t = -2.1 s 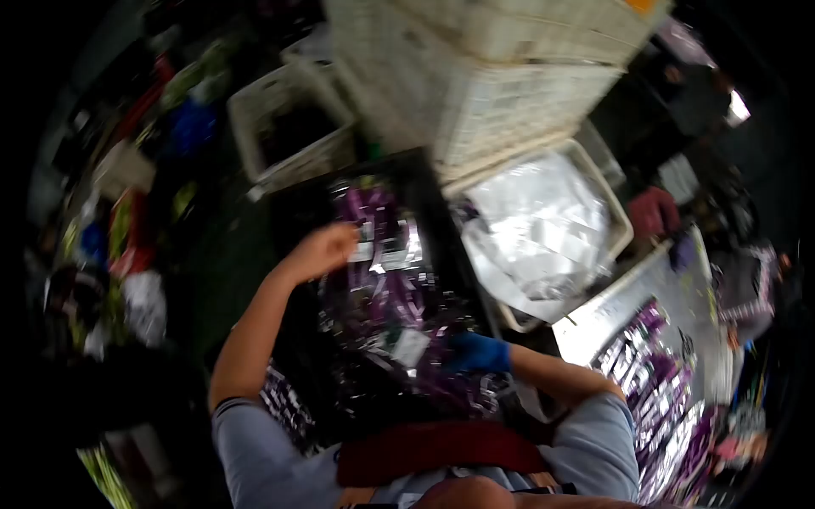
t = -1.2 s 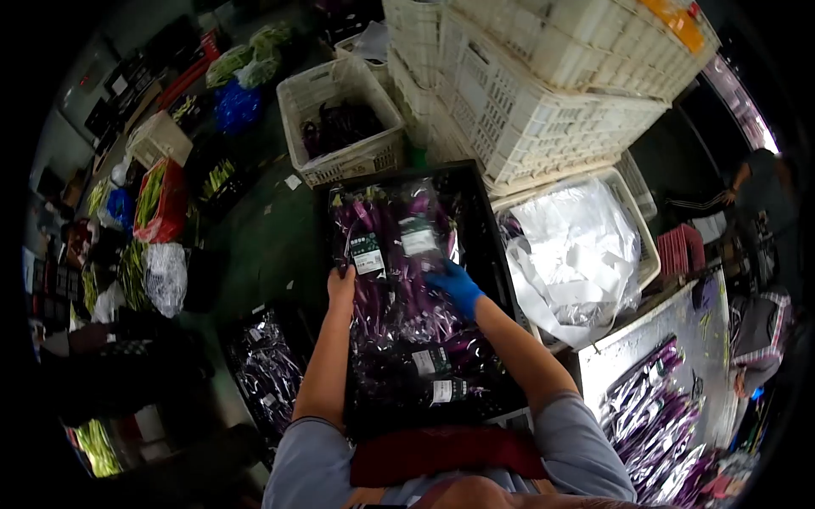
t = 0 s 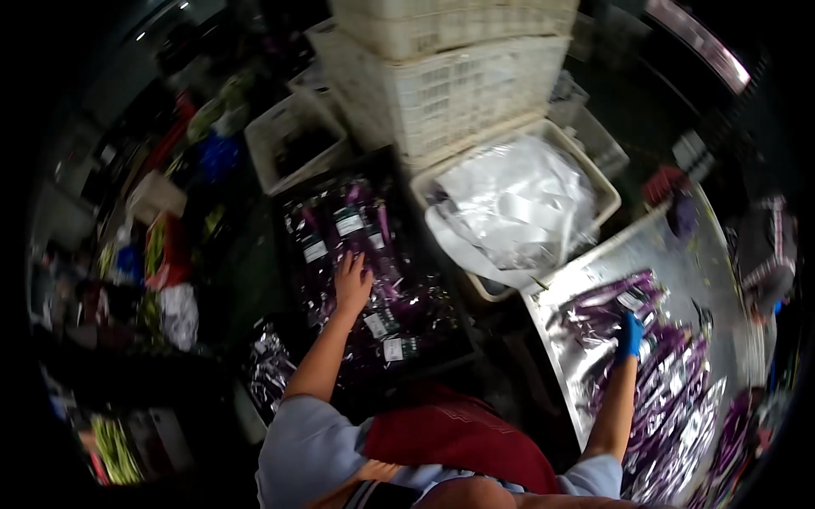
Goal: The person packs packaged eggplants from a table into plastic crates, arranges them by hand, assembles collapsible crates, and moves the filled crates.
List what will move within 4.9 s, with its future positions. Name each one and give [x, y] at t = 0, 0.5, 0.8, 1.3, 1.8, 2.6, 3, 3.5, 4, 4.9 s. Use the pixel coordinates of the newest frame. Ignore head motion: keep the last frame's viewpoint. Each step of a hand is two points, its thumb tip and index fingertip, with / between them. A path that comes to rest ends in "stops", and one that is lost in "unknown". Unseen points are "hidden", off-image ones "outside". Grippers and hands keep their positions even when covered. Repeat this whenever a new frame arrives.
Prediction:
wrapped pack of eggplants: [611, 309] [445, 240] [381, 219] [395, 229] stops
wrapped pack of eggplants: hidden hidden hidden hidden [682, 427] [661, 435] [656, 382] [390, 317] [365, 317] [368, 307]
wrapped pack of eggplants: hidden hidden hidden hidden hidden [694, 454] [678, 455] [720, 446] [541, 285] [364, 341]
left hand: [369, 273]/[361, 253] [364, 268]/[349, 244] [360, 242]/[349, 220] [396, 235]/[394, 217] [511, 242]/[516, 220] [673, 437]/[667, 436] [661, 377]/[667, 385] [381, 308]/[393, 309] [353, 302]/[364, 309] [352, 347]/[369, 343]
right hand: [626, 309]/[621, 314] [467, 236]/[478, 219] [400, 228]/[401, 221] [400, 258]/[400, 235] [689, 410]/[702, 406] [669, 459]/[678, 449] [662, 467]/[673, 466] [702, 462]/[715, 456] [544, 352]/[551, 331] [381, 353]/[379, 346]

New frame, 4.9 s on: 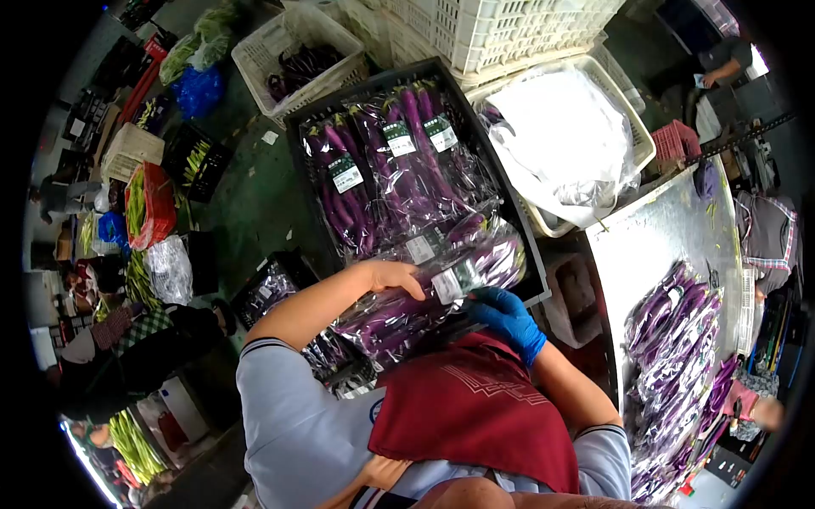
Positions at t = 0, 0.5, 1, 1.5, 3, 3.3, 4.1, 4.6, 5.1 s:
wrapped pack of eggplants: hidden hidden hidden [675, 324] [330, 214] [340, 181] [340, 187] stops
wrapped pack of eggplants: hidden hidden hidden hidden [489, 175] [395, 142] [402, 158] stops
left hand: [422, 298]/[435, 289] [447, 289]/[450, 282] [385, 329]/[394, 308] [567, 294]/[566, 287] [337, 254]/[321, 224] [352, 203]/[327, 193] [366, 210]/[340, 193] [428, 206]/[418, 179] [430, 202]/[420, 177]
right hand: [475, 308]/[468, 297] [495, 300]/[492, 292] [485, 309]/[491, 311] [667, 328]/[675, 338] [522, 256]/[509, 200] [406, 196]/[417, 154] [411, 224]/[423, 185] [591, 250]/[599, 235] [708, 359]/[712, 355]

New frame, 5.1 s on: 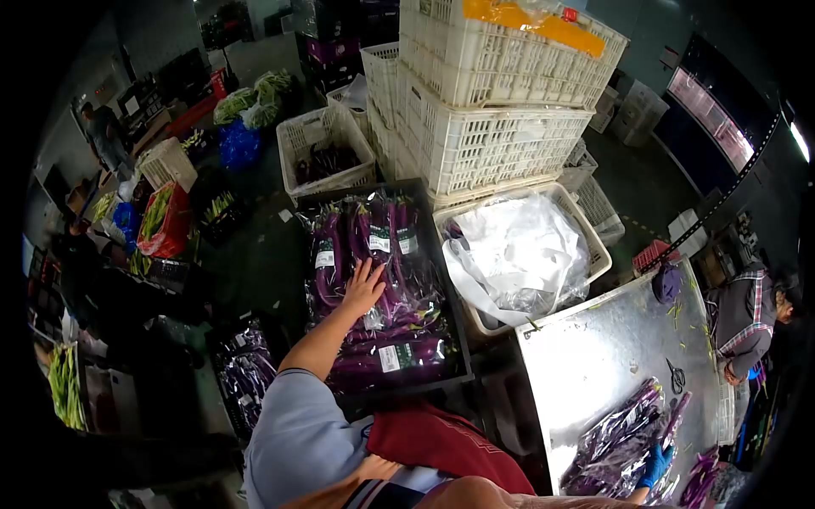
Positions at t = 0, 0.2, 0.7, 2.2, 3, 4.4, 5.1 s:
wrapped pack of eggplants: [643, 452] [627, 431] [409, 239] [414, 262] stops
left hand: [383, 285]/[381, 265] [382, 286]/[380, 266] [373, 287]/[370, 265] [410, 228]/[409, 209] [337, 320]/[328, 293] [293, 304]/[301, 300] [365, 199]/[362, 192]
right hand: [658, 443]/[664, 440] [644, 409]/[647, 401] [414, 253]/[419, 233] [410, 312]/[423, 287] [411, 326]/[412, 299] [363, 273]/[382, 256] [404, 383]/[406, 385]

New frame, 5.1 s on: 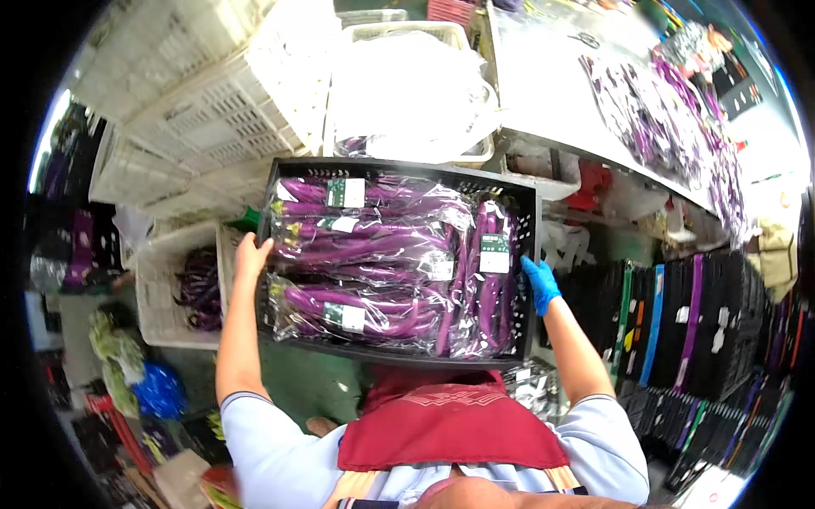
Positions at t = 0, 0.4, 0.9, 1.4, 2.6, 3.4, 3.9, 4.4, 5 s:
black plastic crate of eggplants: [400, 263] [416, 273] [468, 343] [483, 437] [430, 439] [438, 431] [447, 440] [432, 435] [360, 405]
left hand: [272, 241]/[260, 244] [280, 239]/[277, 246] [416, 207]/[407, 205] [576, 380]/[575, 375] [515, 438]/[517, 433] [523, 418]/[525, 413] [532, 420]/[535, 415] [529, 450]/[531, 446] outside
right hand: [522, 258]/[519, 258] [527, 287]/[522, 286] [519, 446]/[513, 440] [434, 508]/[434, 503] [353, 473]/[351, 472] [371, 477]/[368, 472] [371, 489]/[368, 483] [351, 457]/[345, 449] [344, 350]/[339, 341]

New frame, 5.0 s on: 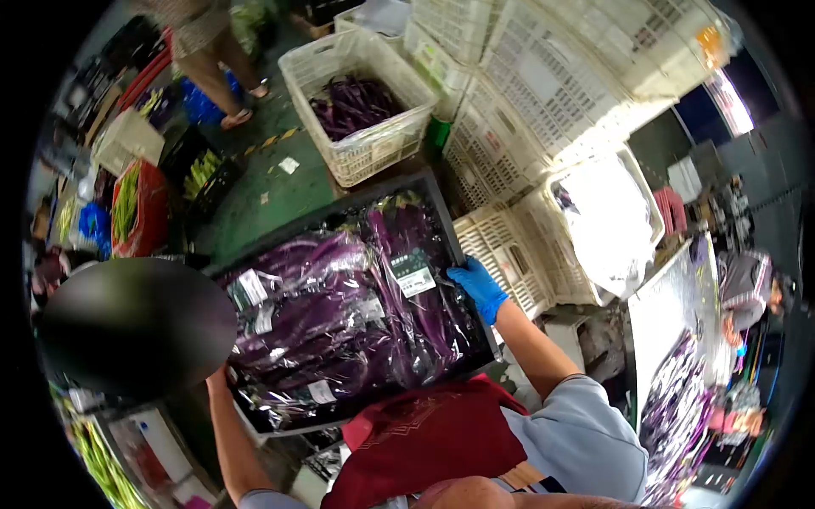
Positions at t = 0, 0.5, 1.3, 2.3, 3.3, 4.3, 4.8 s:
black plastic crate of eggplants: [350, 305] [435, 266] [530, 246] hidden hidden hidden [465, 198]
black plastic crate of eggplants: [309, 380] [309, 380] [309, 380] [309, 380] [344, 357] [333, 373] [364, 419]
left hand: [222, 356]/[221, 360] [315, 198]/[313, 203] [306, 300]/[309, 298] [361, 435]/[365, 431] [352, 429]/[357, 429] [302, 475]/[312, 476] outside
right hand: [447, 270]/[446, 263] [572, 333]/[569, 335] [603, 297]/[613, 289] [316, 291]/[321, 290] [273, 321]/[275, 315] [253, 330]/[253, 327] [274, 384]/[279, 375]

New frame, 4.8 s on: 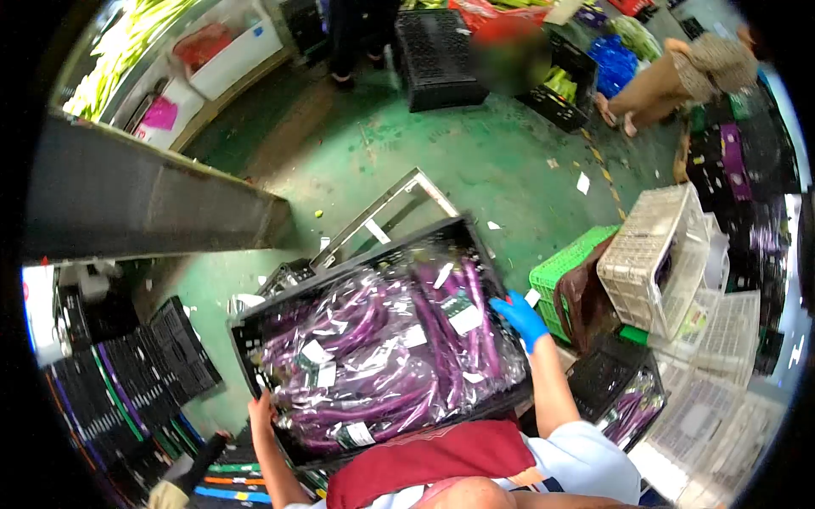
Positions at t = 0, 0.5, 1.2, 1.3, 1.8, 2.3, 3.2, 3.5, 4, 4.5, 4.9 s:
black plastic crate of eggplants: [382, 344] [321, 377] [385, 329] [405, 301] [449, 271] [401, 263] stops
wrapped pack of curved eggplants: [329, 333] [329, 333] [329, 333] [329, 333] [329, 333] [329, 333] [329, 333] [329, 333] [338, 259] [349, 275] [347, 273]
left hand: [265, 389]/[265, 399] [261, 444]/[264, 454] [262, 367]/[258, 372] [284, 344]/[281, 348] [367, 316]/[368, 321] [342, 317]/[344, 322] [347, 316]/[348, 321] [345, 318]/[342, 323] [347, 317]/[340, 311] [357, 320]/[351, 312] [351, 299]/[342, 291]
right hand: [490, 300]/[491, 296] [341, 336]/[359, 322] [495, 282]/[495, 275] [524, 258]/[521, 256] [541, 207]/[541, 204] [468, 210]/[468, 210] [456, 206]/[459, 205] [459, 205]/[463, 202] [343, 275]/[338, 270] [366, 289]/[360, 288] [356, 286]/[352, 282]

